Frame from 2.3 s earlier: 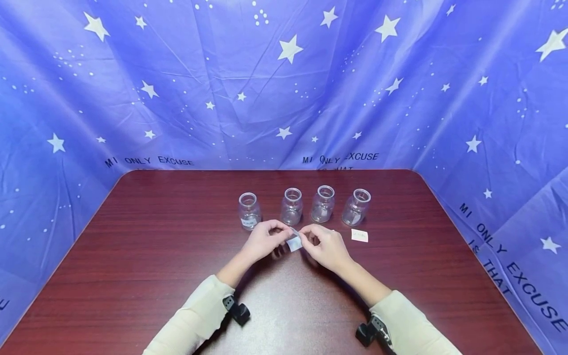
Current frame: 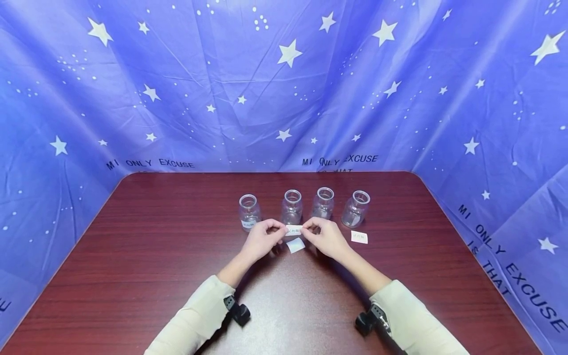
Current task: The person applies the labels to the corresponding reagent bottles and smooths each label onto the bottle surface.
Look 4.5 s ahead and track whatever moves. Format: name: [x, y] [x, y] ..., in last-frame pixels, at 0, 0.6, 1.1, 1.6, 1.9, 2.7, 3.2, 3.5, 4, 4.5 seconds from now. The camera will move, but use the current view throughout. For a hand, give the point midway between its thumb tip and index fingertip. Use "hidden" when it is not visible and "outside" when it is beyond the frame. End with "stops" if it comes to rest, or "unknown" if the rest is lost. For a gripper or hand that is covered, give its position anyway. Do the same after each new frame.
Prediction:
white adhesive label: [294, 230] [294, 224] [293, 222] stops
left hand: [290, 232] [290, 228] [290, 224] [289, 222] [290, 221] [290, 221] [287, 218] [286, 213] stops
right hand: [306, 232] [306, 226] [305, 223] [305, 221] [304, 220] [305, 216] [301, 212] [300, 213] [302, 212] [304, 209]

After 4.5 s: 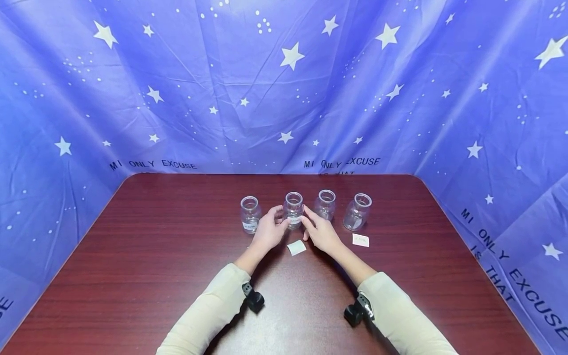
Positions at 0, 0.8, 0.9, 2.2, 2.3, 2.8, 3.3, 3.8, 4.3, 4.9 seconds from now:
left hand: [290, 214] [289, 214] [289, 214] [289, 217] [288, 217] [287, 221] [293, 232] [317, 239] [326, 242] [327, 244]
right hand: [306, 211] [306, 214] [306, 214] [304, 218] [304, 218] [311, 221] [329, 229] [340, 236] [341, 240] [338, 241]

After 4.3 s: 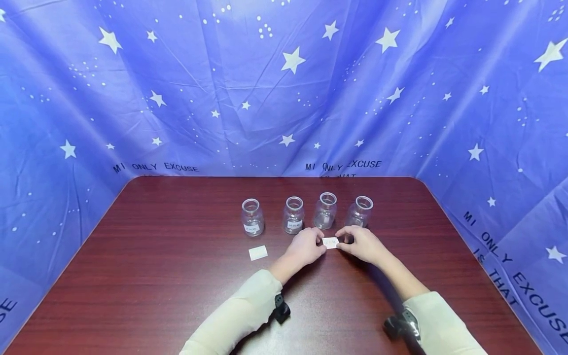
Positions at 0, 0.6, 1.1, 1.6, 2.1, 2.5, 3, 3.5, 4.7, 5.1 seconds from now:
right hand: [342, 243] [339, 244] [339, 245] [339, 242] [337, 240] [335, 240] [333, 240] [331, 239] [325, 242] [325, 243]

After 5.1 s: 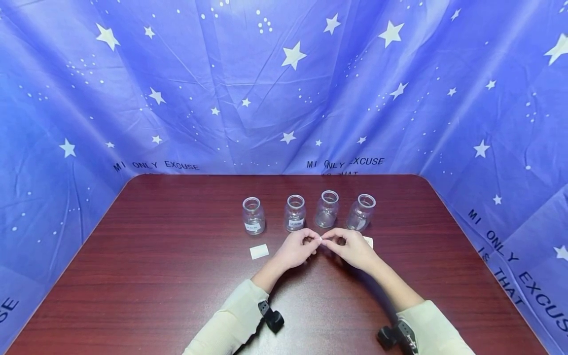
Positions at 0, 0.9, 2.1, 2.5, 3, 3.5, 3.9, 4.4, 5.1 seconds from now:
white adhesive label: [321, 239] [324, 236] [341, 223] [340, 223] [339, 224] stops
white label backing paper: hidden [322, 240] [327, 238] [332, 243] stops
left hand: [325, 243] [324, 244] [324, 246] [329, 249] [330, 255] [329, 255] [330, 255] [328, 255] [330, 249]
right hand: [326, 242] [334, 237] [353, 223] [354, 223] [352, 224] stops

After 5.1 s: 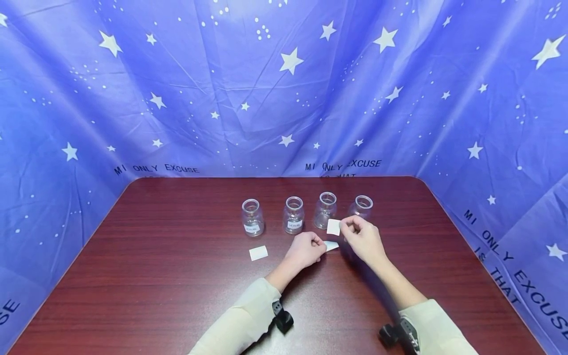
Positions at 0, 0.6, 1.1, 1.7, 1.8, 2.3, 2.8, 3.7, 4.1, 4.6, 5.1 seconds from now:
left hand: [328, 249] [327, 234] [325, 228] [322, 231] [322, 231] [321, 231] [324, 232] [327, 226] [326, 224] stops
right hand: [346, 226] [341, 228] [335, 234] [331, 240] [331, 240] [335, 235] [340, 233] [342, 225] [341, 224] stops

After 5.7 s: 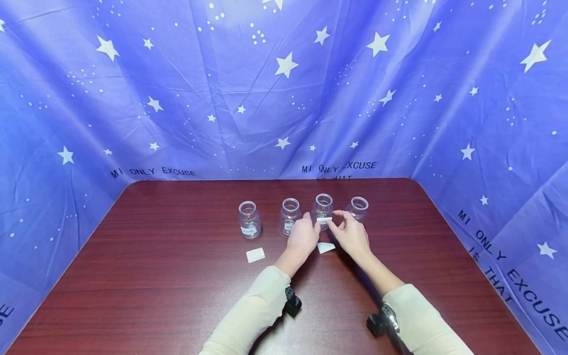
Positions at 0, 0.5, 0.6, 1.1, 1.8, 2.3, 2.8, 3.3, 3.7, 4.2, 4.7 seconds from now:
left hand: [318, 220] [318, 217] [318, 217] [317, 216] [318, 219] [317, 221] [330, 232] [353, 244] stops
right hand: [334, 218] [333, 217] [333, 217] [335, 215] [334, 218] [335, 218] [345, 226] [365, 238] [369, 242] [365, 244] [363, 246]

